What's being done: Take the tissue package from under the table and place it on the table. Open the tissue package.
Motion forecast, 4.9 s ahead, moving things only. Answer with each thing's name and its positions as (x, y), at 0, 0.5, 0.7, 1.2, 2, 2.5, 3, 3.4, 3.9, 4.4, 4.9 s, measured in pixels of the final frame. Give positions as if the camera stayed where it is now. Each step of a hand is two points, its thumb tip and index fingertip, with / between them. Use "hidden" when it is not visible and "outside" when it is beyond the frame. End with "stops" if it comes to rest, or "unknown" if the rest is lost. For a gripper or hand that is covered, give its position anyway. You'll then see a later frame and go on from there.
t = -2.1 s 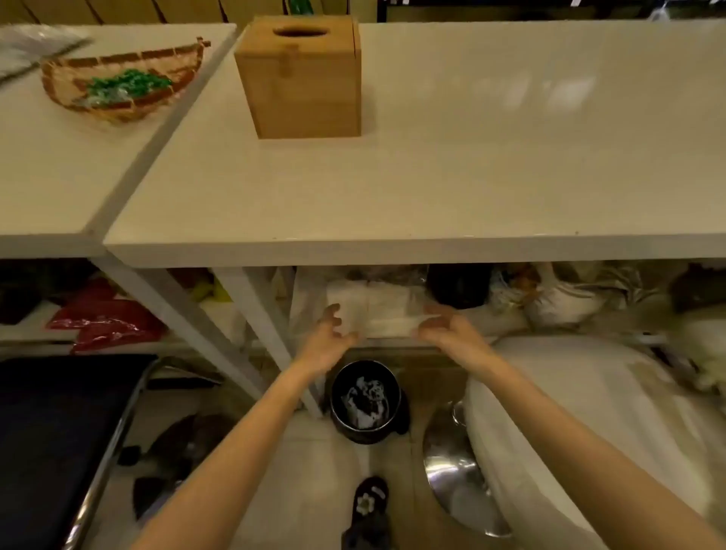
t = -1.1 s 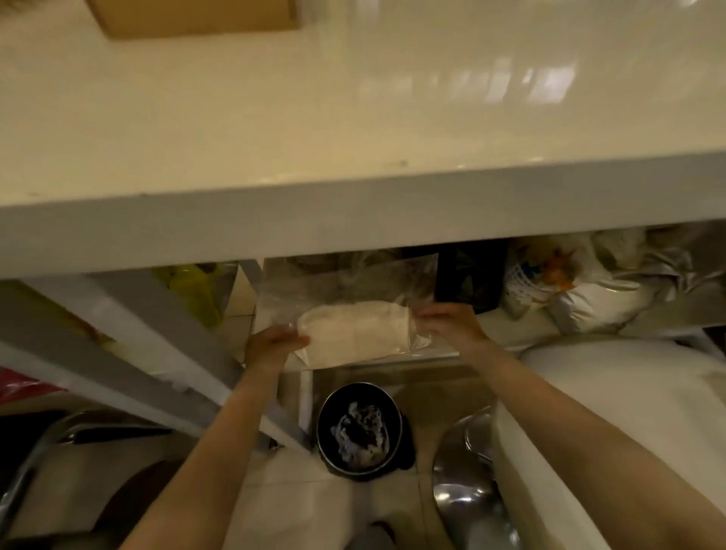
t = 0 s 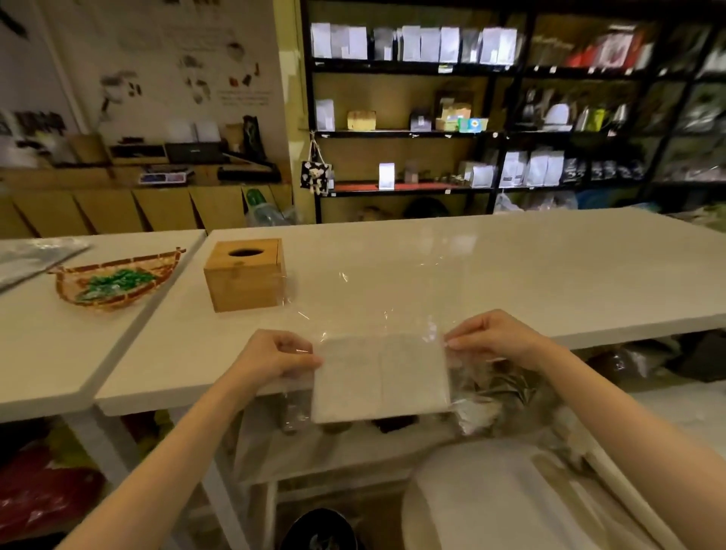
clear plastic bag: (378, 363) (365, 297) (365, 300) (368, 307) (367, 311) (366, 304) (365, 300) (363, 301) (359, 295) (364, 312) (373, 339)
stack of white tissues: (347, 380) (344, 301) (345, 301) (343, 293) stops
stack of white tissues: (414, 374) (399, 297) (398, 299) (393, 292) stops
left hand: (323, 360)/(316, 351) (326, 292)/(313, 285) (326, 289)/(308, 280) (389, 255)/(395, 265) (384, 248)/(398, 276) (366, 266)/(366, 268) (333, 267)/(337, 262) (311, 253)/(323, 256) (296, 247)/(323, 255) (354, 299)/(358, 282) (362, 303)/(359, 284)
right hand: (450, 346)/(442, 340) (423, 281)/(422, 277) (418, 287)/(417, 284) (419, 282)/(421, 280) (422, 268)/(419, 269) (427, 258)/(422, 253) (324, 285)/(325, 273) (329, 281)/(326, 281) (330, 259)/(324, 256) (365, 344)/(357, 353) (378, 301)/(386, 310)

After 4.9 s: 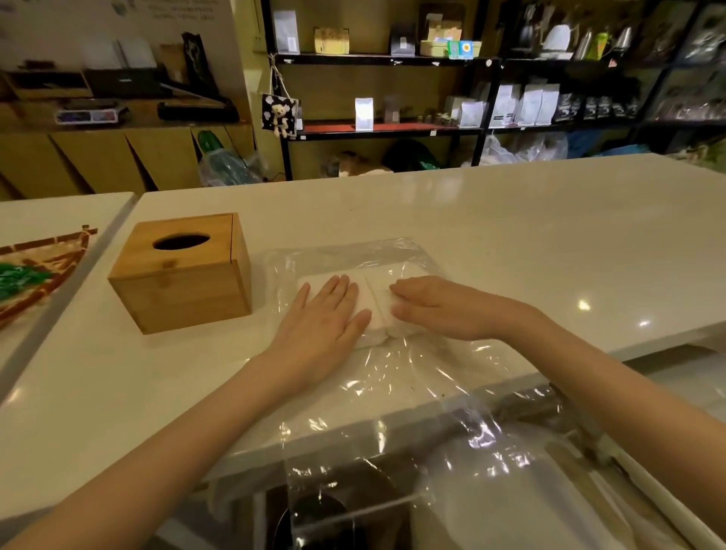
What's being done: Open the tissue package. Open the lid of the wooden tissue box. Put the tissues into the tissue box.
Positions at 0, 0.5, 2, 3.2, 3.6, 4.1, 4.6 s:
clear plastic bag: (383, 363) (364, 307) (375, 274) (375, 274) (375, 274) (364, 300) (384, 294)
wooden tissue box lid with oval slot: (179, 244) (179, 244) (180, 240) (184, 193) stops
left hand: (365, 311)/(356, 277) (345, 259)/(339, 231) (163, 258)/(159, 221) (142, 193)/(136, 189) (134, 176)/(96, 159) (360, 327)/(366, 276) (397, 344)/(397, 298)
right hand: (389, 308)/(397, 315) (374, 260)/(371, 240) (193, 256)/(200, 221) (210, 175)/(213, 194) (232, 185)/(226, 184) (381, 256)/(393, 238) (414, 295)/(418, 253)

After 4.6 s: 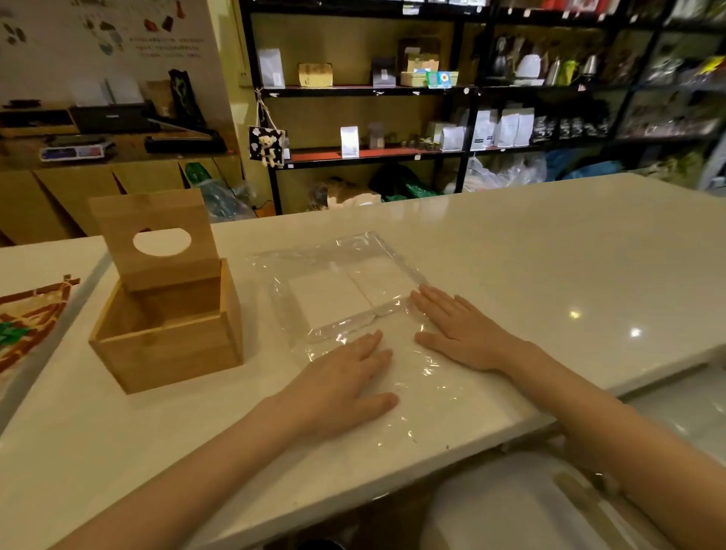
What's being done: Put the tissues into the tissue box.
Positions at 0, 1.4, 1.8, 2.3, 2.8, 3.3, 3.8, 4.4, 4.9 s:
clear plastic bag: (380, 335) (378, 333) (377, 339) (371, 346) (334, 292) stops
stack of white tissues: (329, 299) (343, 305) (373, 355) (429, 422) (499, 355) (308, 290) (167, 237) (164, 276) (162, 298)
left hand: (397, 392)/(394, 340) (298, 255)/(306, 272) (312, 267)/(304, 276) (312, 282)/(306, 275) (329, 272)/(338, 271) (281, 307)/(278, 299) (118, 259)/(105, 220) (112, 295)/(114, 254) (117, 321)/(130, 271)
right hand: (411, 336)/(412, 289) (321, 334)/(326, 305) (385, 409)/(368, 354) (460, 469)/(434, 431) (523, 322)/(512, 309) (314, 264)/(305, 262) (192, 258)/(171, 223) (200, 267)/(165, 216) (203, 301)/(167, 265)

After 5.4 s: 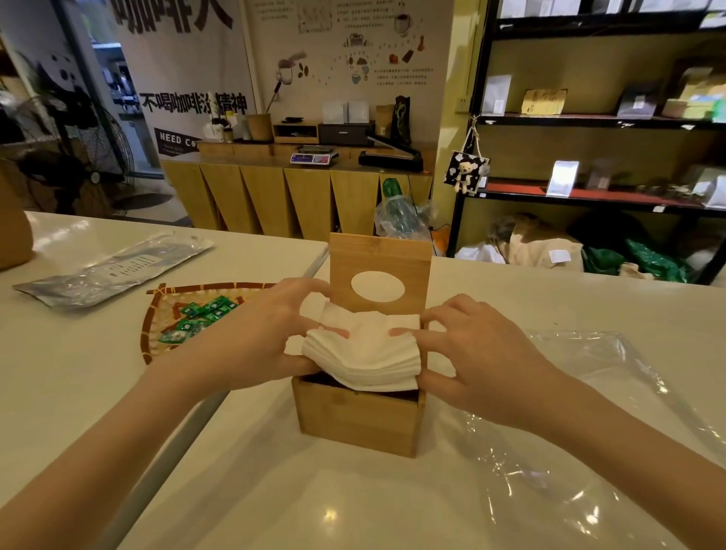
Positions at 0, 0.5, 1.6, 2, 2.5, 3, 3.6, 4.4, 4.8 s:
clear plastic bag: (590, 448) (590, 448) (590, 448) (590, 448) (590, 448) (590, 448) (590, 448) outside (643, 546)
stack of white tissues: (365, 352) (370, 354) (368, 369) (375, 368) (371, 371) (406, 377) (386, 380) stops
stack of white tissues: (613, 386) (613, 386) (613, 386) (613, 386) (613, 386) (613, 386) (613, 386) (615, 408) (612, 423)
left hand: (333, 362)/(362, 330) (340, 362)/(359, 335) (332, 360)/(343, 367) (351, 365)/(362, 357) (344, 362)/(347, 363) (426, 379)/(422, 356) outside (597, 376)/(604, 353) (568, 384)/(576, 369)
right hand: (403, 368)/(381, 331) (407, 364)/(373, 346) (405, 367)/(385, 369) (399, 373)/(415, 363) (409, 364)/(410, 362) (458, 364)/(434, 344) outside (653, 529)/(640, 440) (634, 507)/(634, 429)

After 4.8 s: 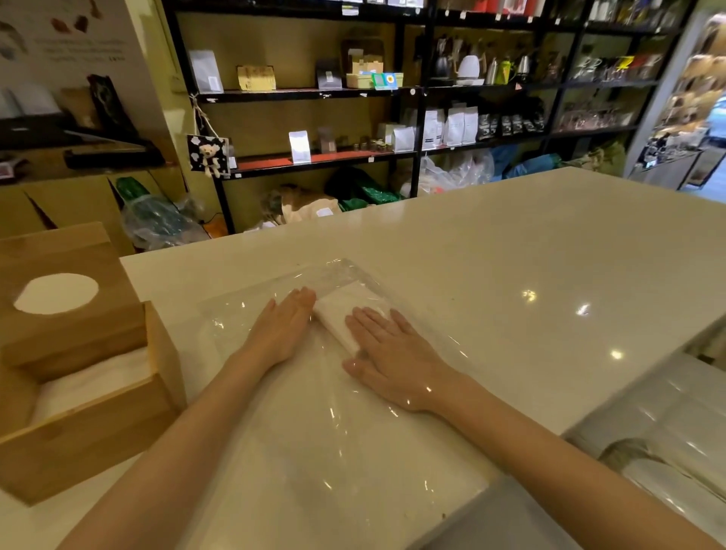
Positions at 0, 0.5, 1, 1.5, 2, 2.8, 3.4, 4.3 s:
clear plastic bag: (346, 380) (330, 386) (331, 372) (312, 334) stops
stack of white tissues: (357, 318) (395, 367) (456, 461) (541, 373) (312, 311) (43, 339) (56, 362) (71, 377)
left hand: (306, 304)/(313, 290) (309, 308)/(316, 291) (306, 317)/(313, 301) (325, 293)/(327, 281) (242, 320)/(299, 362) outside/(15, 339) (6, 342)/(9, 350) (42, 362)/(29, 373)
right hand: (341, 360)/(346, 312) (400, 435)/(387, 360) (484, 539)/(456, 461) (582, 373)/(591, 354) (331, 305)/(320, 287) (115, 321)/(92, 305) (134, 354)/(106, 352) (105, 341)/(109, 353)

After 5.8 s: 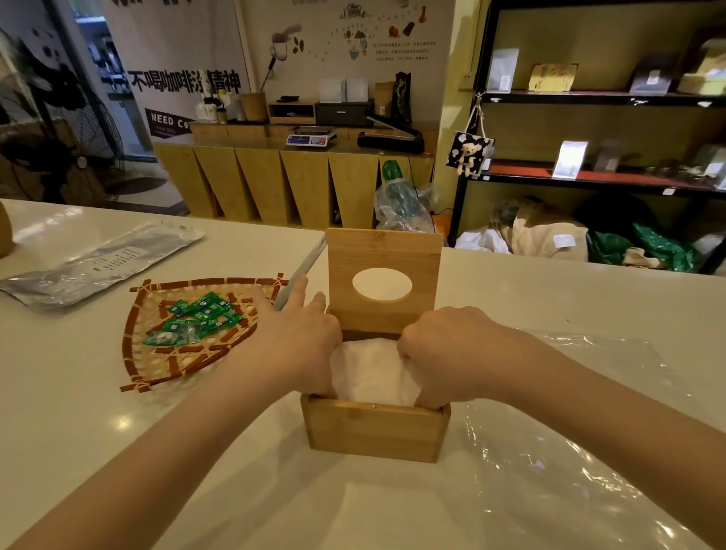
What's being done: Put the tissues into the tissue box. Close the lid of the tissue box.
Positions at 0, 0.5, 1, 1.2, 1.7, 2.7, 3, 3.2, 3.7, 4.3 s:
wooden tissue box lid with oval slot: (382, 284) (382, 284) (382, 284) (382, 284) (382, 284) (384, 284) (385, 291) (378, 306) (373, 368) (383, 387)
left hand: (336, 388)/(339, 343) (360, 387)/(370, 336) (363, 372)/(368, 334) (363, 380)/(367, 349) (357, 371)/(360, 348) (353, 290)/(363, 202) (351, 281)/(357, 228) (344, 292)/(350, 270) (336, 404)/(349, 354) (514, 493)/(510, 447)
right hand: (414, 382)/(423, 367) (370, 386)/(361, 352) (370, 384)/(353, 347) (384, 383)/(377, 351) (400, 358)/(416, 368) (412, 285)/(405, 205) (424, 276)/(408, 222) (426, 297)/(405, 267) (409, 415)/(399, 384) (583, 438)/(572, 381)

